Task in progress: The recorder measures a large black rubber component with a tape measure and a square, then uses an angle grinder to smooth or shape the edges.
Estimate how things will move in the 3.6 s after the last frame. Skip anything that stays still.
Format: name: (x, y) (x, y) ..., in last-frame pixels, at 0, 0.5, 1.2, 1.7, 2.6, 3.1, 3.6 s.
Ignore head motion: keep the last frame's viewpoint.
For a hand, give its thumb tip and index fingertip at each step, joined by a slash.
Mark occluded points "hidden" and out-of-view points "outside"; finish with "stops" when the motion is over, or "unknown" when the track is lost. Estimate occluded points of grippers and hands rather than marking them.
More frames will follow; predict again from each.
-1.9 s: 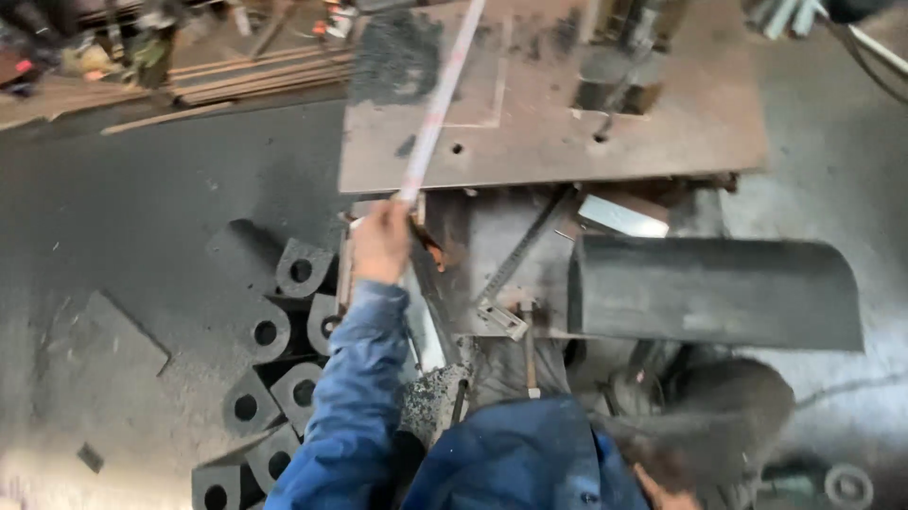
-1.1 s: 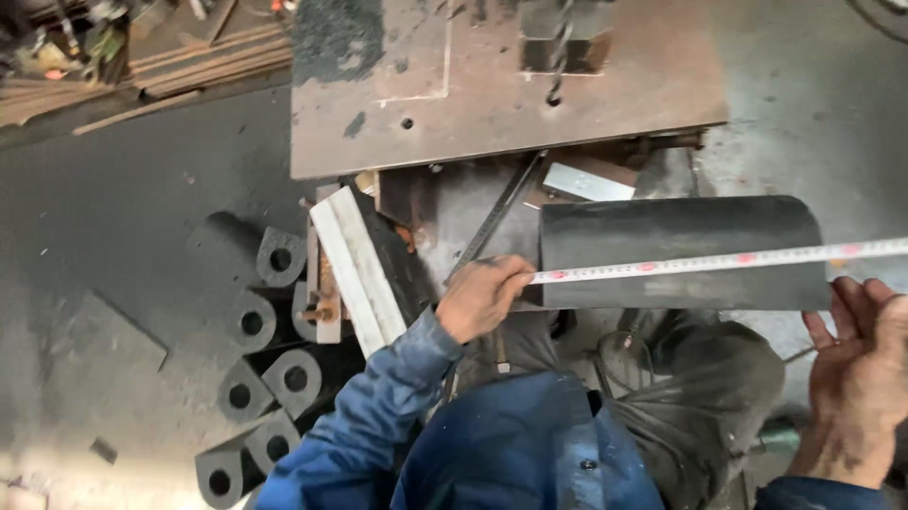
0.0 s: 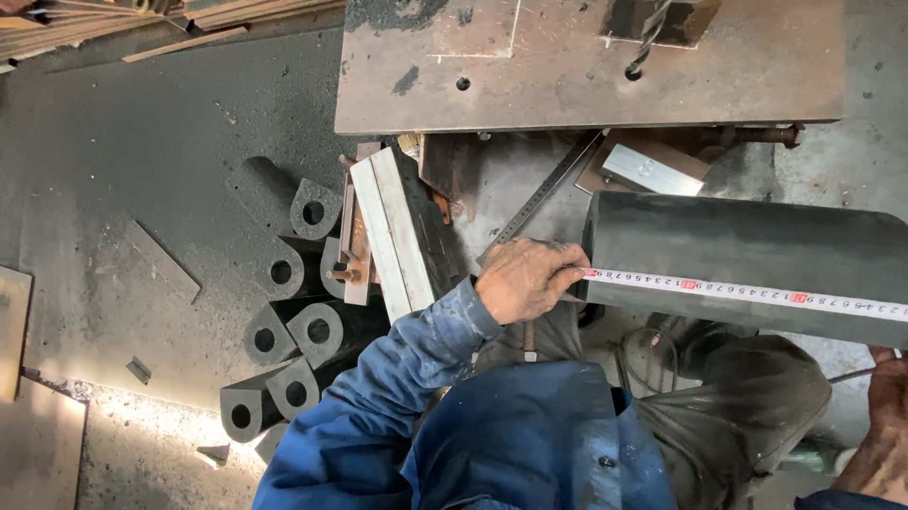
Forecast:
white tape measure strip: (787, 297) (792, 291) (763, 259) (773, 254) (766, 250) (772, 249) (763, 257)
left hand: (583, 275)/(583, 269) (581, 268)/(581, 264) (560, 261)/(560, 253) (565, 264)/(560, 256) (556, 259)/(553, 254) (554, 262)/(550, 257) (550, 270)/(547, 263)
right hand: (900, 345)/(902, 332) outside (906, 264)/(893, 251) outside/(902, 243) outside/(897, 238) outside/(897, 237) (900, 252)/(888, 239)

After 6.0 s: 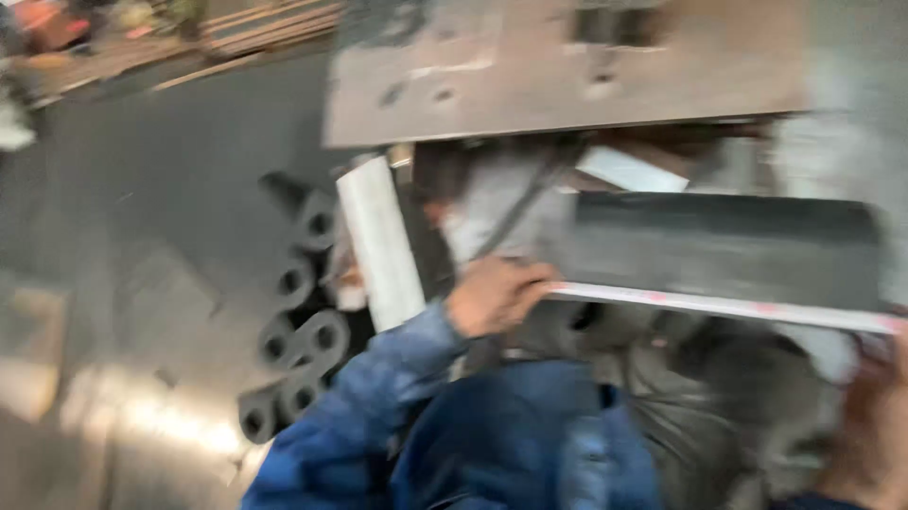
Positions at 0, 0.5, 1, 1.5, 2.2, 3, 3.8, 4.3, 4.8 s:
white tape measure strip: (766, 310) (743, 242) (743, 225) (739, 224) (736, 228) (727, 231) (725, 226) (719, 228) (853, 319)
left hand: (548, 286)/(551, 282) (534, 268)/(536, 258) (531, 258)/(531, 250) (530, 257)/(530, 250) (526, 257)/(528, 248) (519, 254)/(519, 247) (513, 254)/(514, 249) (516, 260)/(517, 257) (559, 326)/(561, 315)
right hand: (895, 337)/(884, 337) (885, 230)/(869, 220) (893, 210)/(880, 195) (892, 209)/(878, 195) (891, 216)/(876, 202) (891, 226)/(869, 213) (889, 222)/(866, 214) (873, 222)/(858, 213) outside

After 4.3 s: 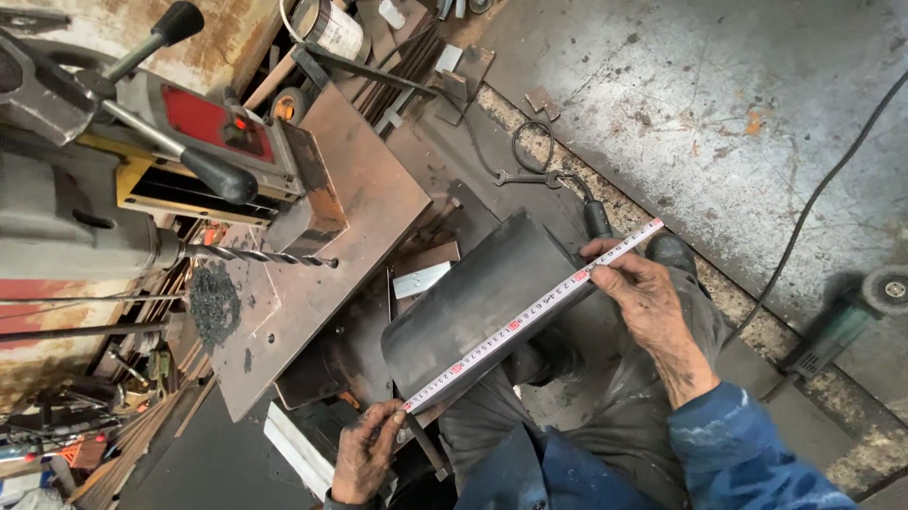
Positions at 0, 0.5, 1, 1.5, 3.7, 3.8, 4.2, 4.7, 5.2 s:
white tape measure strip: (522, 320) (608, 358) (618, 360) (645, 402) hidden (686, 313) (517, 306) (524, 287) (529, 286)
large black rubber block: (485, 312) (485, 312) (496, 319) (500, 379) (434, 343) stops
left hand: (400, 415)/(404, 410) (438, 463)/(440, 451) (449, 412)/(407, 378) (424, 422)/(424, 394) (357, 297)/(375, 291) (342, 319)/(360, 313) (364, 356)/(361, 338) (361, 346)/(363, 340) (364, 346)/(369, 344)
right hand: (597, 276)/(590, 272) (680, 315)/(653, 301) (646, 302)/(630, 295) (673, 340)/(672, 330) unknown

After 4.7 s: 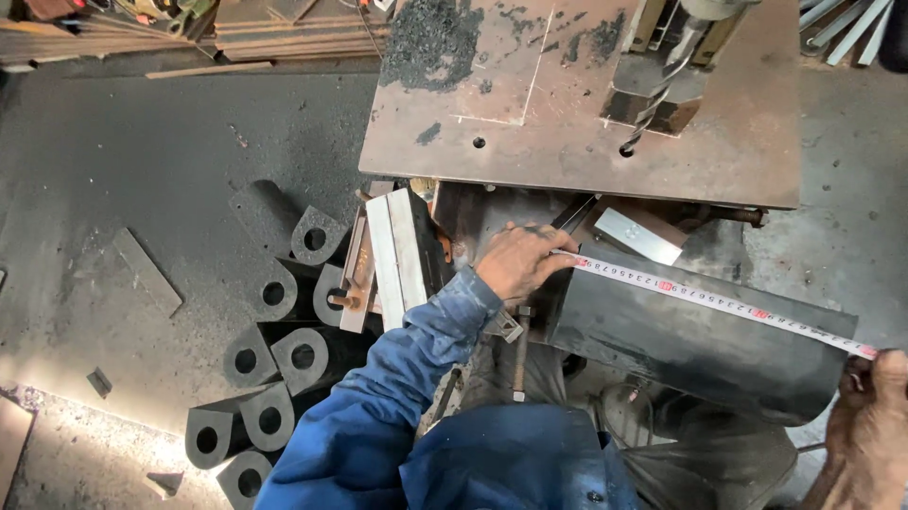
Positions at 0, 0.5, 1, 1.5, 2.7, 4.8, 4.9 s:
white tape measure strip: (756, 315) (755, 315) (753, 315) (750, 306) (714, 281) (723, 312) (725, 311)
left hand: (572, 257)/(567, 249) (569, 257)/(569, 257) (569, 259)/(572, 257) (567, 258)/(571, 255) (545, 249)/(550, 245) (556, 263)/(559, 262) (555, 264)/(559, 262)
right hand: (885, 379)/(877, 374) (874, 373)/(863, 359) (874, 358)/(849, 344) (871, 346)/(853, 334) (831, 309)/(815, 308) unknown

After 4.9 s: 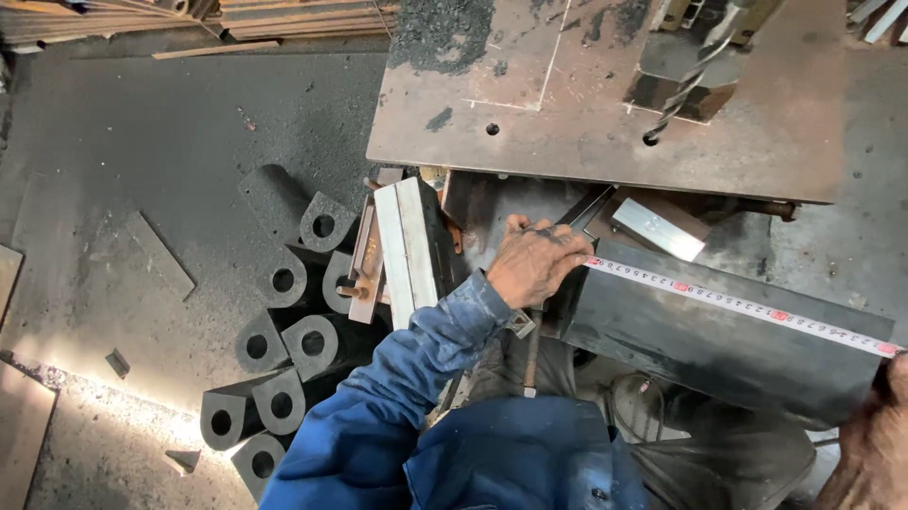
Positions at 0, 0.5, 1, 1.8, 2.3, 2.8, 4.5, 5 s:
white tape measure strip: (776, 315) (738, 283) (746, 269) (748, 267) (751, 264) (746, 264) (736, 312) (737, 312)
left hand: (581, 260)/(585, 257) (555, 252)/(560, 245) (560, 247)/(563, 242) (561, 248)/(564, 241) (560, 238)/(563, 234) (557, 239)/(558, 235) (556, 268)/(563, 262) (552, 267)/(563, 261)

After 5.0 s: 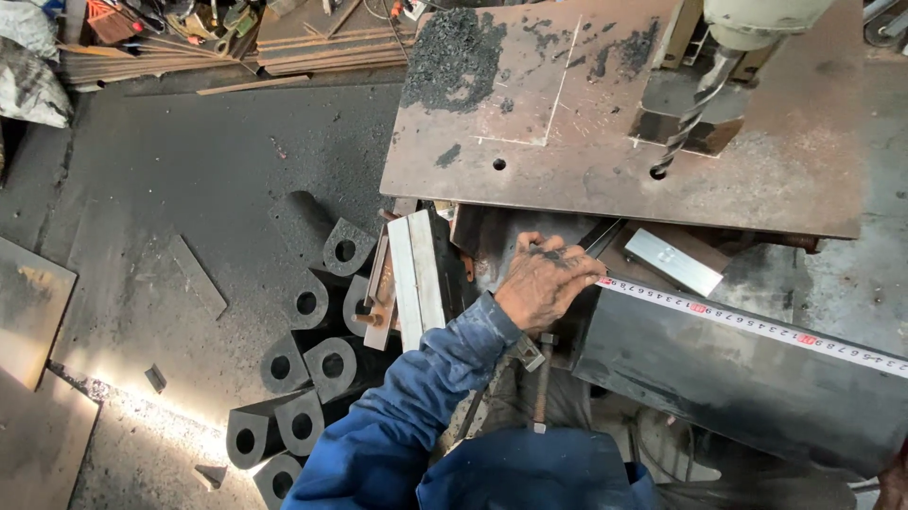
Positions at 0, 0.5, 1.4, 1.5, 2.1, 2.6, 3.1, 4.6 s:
white tape measure strip: (802, 340) (815, 333) (799, 294) (802, 293) (799, 294) (618, 129) (342, 104) hidden
large black rubber block: (745, 375) (745, 375) (745, 375) (745, 375) (745, 375) (731, 310) (688, 357) (826, 333)
left hand: (589, 281)/(601, 275) (590, 279)/(604, 271) (568, 262)/(574, 256) (570, 261)/(575, 254) (574, 259)/(580, 250) (475, 267)/(479, 257) (363, 251)/(368, 247) outside

